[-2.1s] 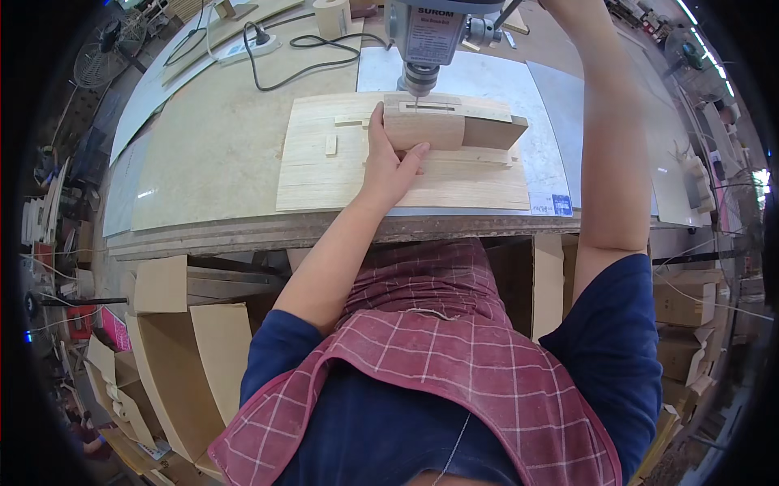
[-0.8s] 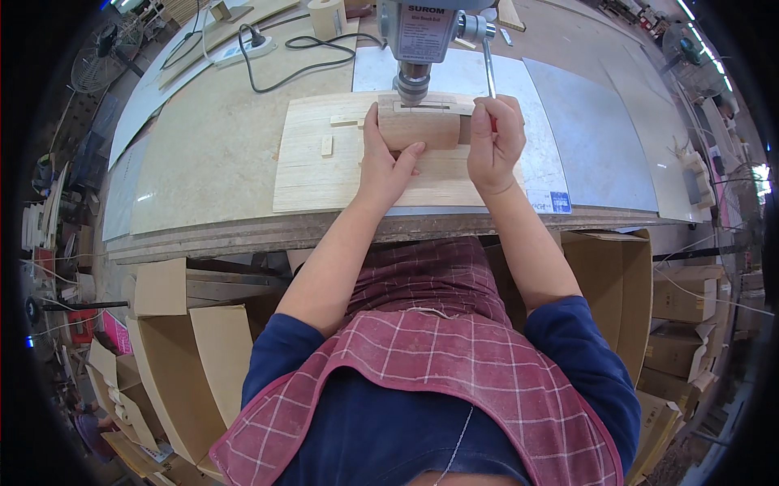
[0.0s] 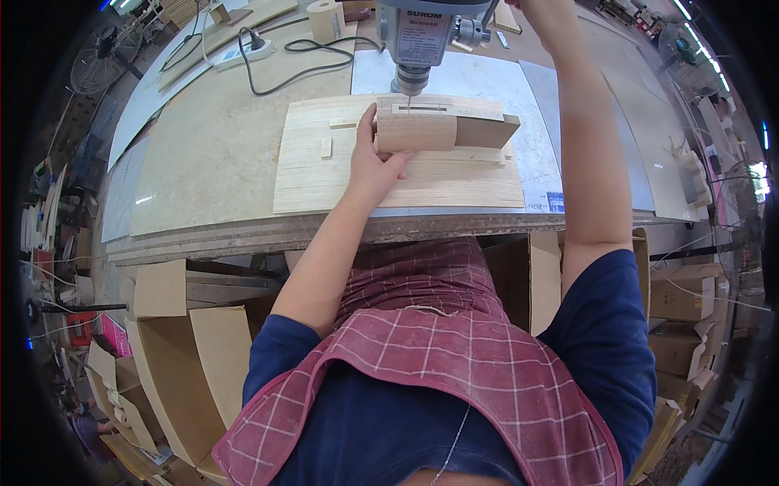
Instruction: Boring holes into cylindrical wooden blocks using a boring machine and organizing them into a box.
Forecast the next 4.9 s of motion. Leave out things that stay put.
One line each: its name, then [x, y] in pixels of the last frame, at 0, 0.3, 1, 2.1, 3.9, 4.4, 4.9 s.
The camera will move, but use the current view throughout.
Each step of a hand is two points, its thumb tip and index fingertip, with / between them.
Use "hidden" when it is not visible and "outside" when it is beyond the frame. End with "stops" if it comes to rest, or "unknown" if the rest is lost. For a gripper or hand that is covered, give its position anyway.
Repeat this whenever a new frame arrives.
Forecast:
cylindrical wooden block: [416, 126] [415, 131] [256, 224] [182, 335] hidden hidden hidden
wooden jig with slotted guide and dark block: [470, 132] [467, 135] [446, 175] [451, 169] [469, 162] [521, 171] [505, 158]
left hand: [410, 151]/[373, 105] [395, 160]/[369, 105] [225, 245]/[224, 220] [168, 364]/[165, 341] [162, 313]/[163, 310] [204, 307]/[204, 301] [245, 266]/[246, 261]
right hand: outside [478, 131]/[483, 114] [497, 174]/[496, 158] [516, 163]/[512, 145] [538, 184]/[539, 166] [554, 183]/[556, 165] [594, 184]/[607, 164]

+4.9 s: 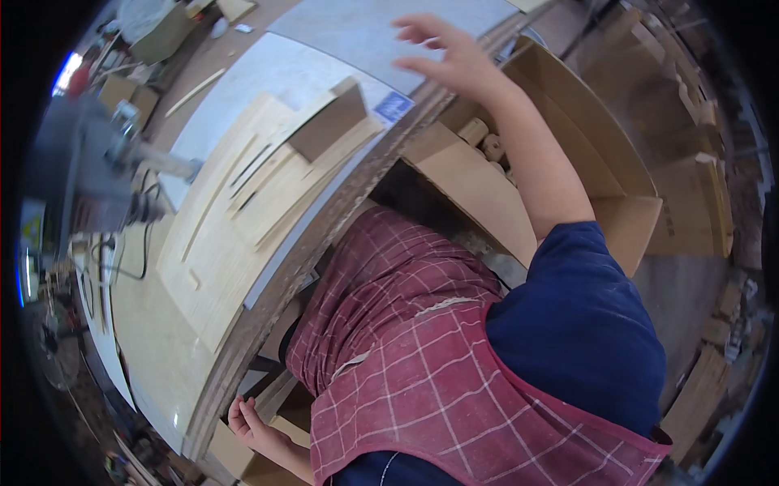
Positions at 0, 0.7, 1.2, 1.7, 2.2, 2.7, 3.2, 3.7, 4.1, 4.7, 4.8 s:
cylindrical wooden block: hidden [526, 202] [521, 212] [532, 200] [445, 167] [275, 300] [227, 304] [223, 282] [245, 248] [217, 227] [212, 227]
wooden jig with slotted guide and dark block: [301, 151] [301, 151] [301, 151] [301, 151] [301, 151] [301, 151] [280, 198] [265, 216] [269, 211] [222, 213] [218, 212]
left hand: [239, 405]/[238, 400] [223, 359]/[219, 356] [213, 388]/[209, 387] [238, 349]/[232, 344] [365, 286]/[329, 227] [269, 330]/[221, 309] [215, 334]/[192, 325] [224, 313]/[187, 299] [253, 279]/[193, 269] [222, 252]/[178, 254] [219, 250]/[173, 251]
right hand: [406, 67]/[401, 34] [530, 215]/[536, 213] [522, 214]/[534, 218] [538, 199]/[543, 189] [493, 165]/[481, 125] [329, 127]/[318, 85] [309, 155]/[301, 134] [288, 173]/[280, 148] [288, 187]/[277, 155] [258, 172]/[248, 136] [254, 173]/[244, 137]

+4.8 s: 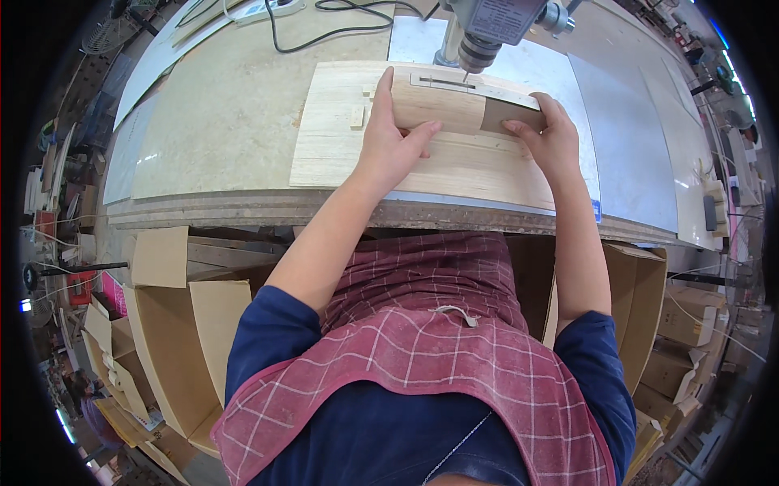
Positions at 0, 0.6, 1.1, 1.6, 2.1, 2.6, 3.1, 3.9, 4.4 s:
cylindrical wooden block: [438, 104] [433, 105] [432, 105] [433, 104] [432, 103] [433, 103] [455, 106] [465, 109] [466, 109]
wooden jig with slotted guide and dark block: [494, 118] [494, 117] [498, 118] [499, 117] [498, 119] [498, 118] [520, 123] [527, 127] [521, 124]
metal drill press feed lever: hidden [572, 13] [571, 9] [600, 17] [577, 49] [563, 64] [589, 19] [584, 44] [562, 65]
left hand: [436, 128]/[390, 72] [434, 132]/[384, 71] [435, 130]/[384, 72] [435, 130]/[387, 71] [435, 130]/[387, 73] [434, 129]/[386, 73] [452, 132]/[409, 75] [461, 132]/[418, 79] [461, 132]/[416, 77]

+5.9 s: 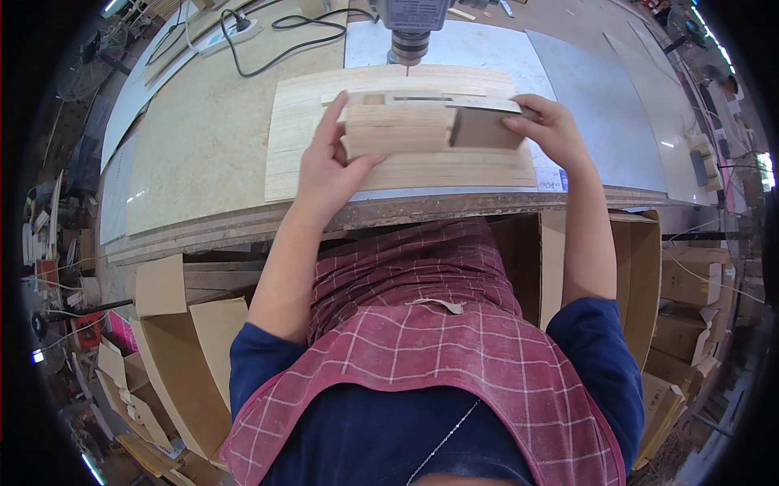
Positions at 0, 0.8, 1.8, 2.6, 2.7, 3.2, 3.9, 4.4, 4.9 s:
cylindrical wooden block: [397, 125] [385, 189] [388, 102] [389, 103] [389, 102] [392, 103] [414, 100] [402, 93] [405, 97]
wooden jig with slotted guide and dark block: [466, 129] [457, 184] [450, 106] [452, 106] [453, 106] [455, 108] [468, 114] [462, 104] [464, 108]
metal drill press feed lever: hidden hidden hidden hidden hidden [528, 6] [546, 38] [537, 27] hidden
left hand: [377, 157]/[340, 97] [313, 166]/[332, 155] [387, 130]/[342, 85] [386, 128]/[341, 84] [386, 128]/[342, 84] [388, 130]/[343, 85] [405, 124]/[358, 75] stops
right hand: [506, 123]/[508, 108] [494, 172]/[493, 151] [465, 105]/[479, 80] outside outside [545, 2]/[544, 18] [538, 74]/[530, 70] [533, 61]/[525, 57] outside

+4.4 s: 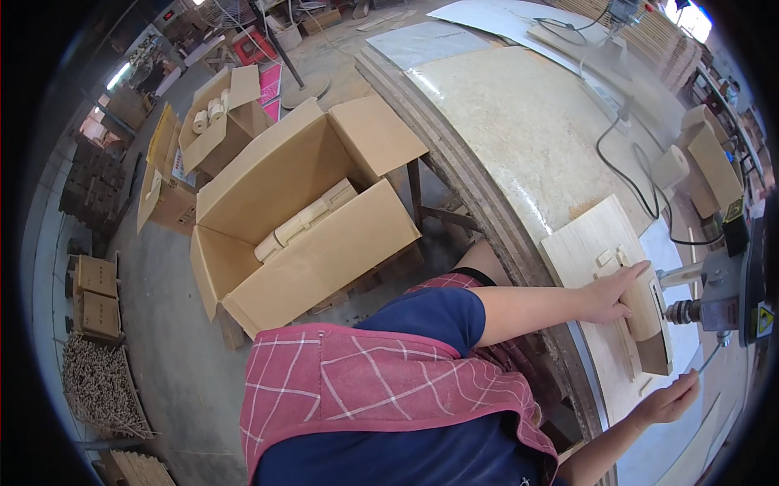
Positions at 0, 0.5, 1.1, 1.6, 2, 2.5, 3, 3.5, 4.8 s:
cylindrical wooden block: [643, 304] [640, 307] [630, 299] [613, 316] [613, 327] [642, 315] [641, 307] [638, 299] [640, 316]
wooden jig with slotted guide and dark block: [650, 350] [647, 353] [642, 341] [623, 359] [625, 367] [647, 355] [645, 351] [645, 343] [648, 358]
metal drill press feed lever: [710, 357] hidden hidden hidden hidden [725, 341] hidden hidden [732, 312]
left hand: [623, 316]/[644, 260] [622, 314]/[643, 264] [610, 305]/[632, 254] [589, 323]/[614, 264] [588, 339]/[614, 276] [623, 319]/[647, 266] [627, 319]/[643, 258] [622, 319]/[632, 253] [628, 334]/[640, 271]

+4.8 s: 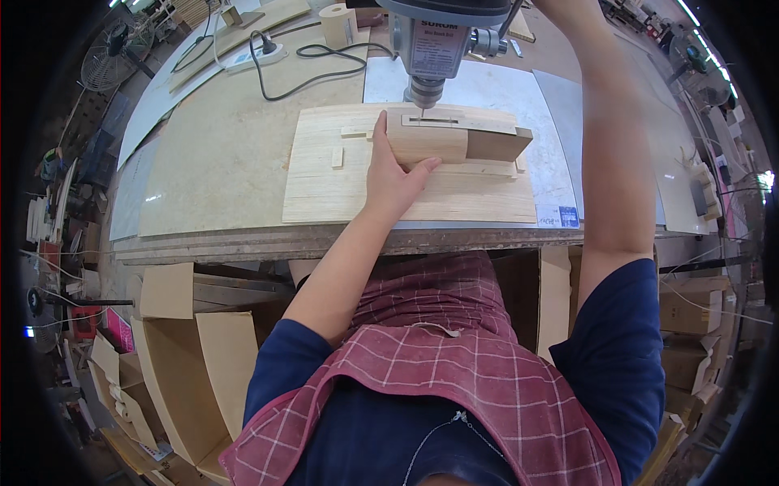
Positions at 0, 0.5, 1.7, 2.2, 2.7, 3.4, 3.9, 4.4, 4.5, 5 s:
cylindrical wooden block: [427, 139] [434, 137] [444, 130] [444, 131] [441, 130] [436, 129] [434, 151] [379, 198] [339, 204] [330, 218]
wooden jig with slotted guide and dark block: [482, 147] [489, 148] [490, 146] [495, 149] [493, 147] [494, 134] [496, 159] [504, 198] [518, 194] [499, 219]
metal drill press feed lever: [509, 21] [523, 39] [536, 67] hidden hidden hidden hidden hidden hidden hidden
left hand: [436, 162]/[382, 118] [441, 162]/[387, 117] [453, 156]/[397, 109] [453, 162]/[398, 109] [451, 160]/[397, 107] [430, 155]/[395, 104] [425, 172]/[390, 127] [360, 227]/[313, 169] [330, 218]/[287, 170] [291, 206]/[291, 191]
right hand: outside [545, 7]/[548, 26] [517, 107]/[514, 105] unknown

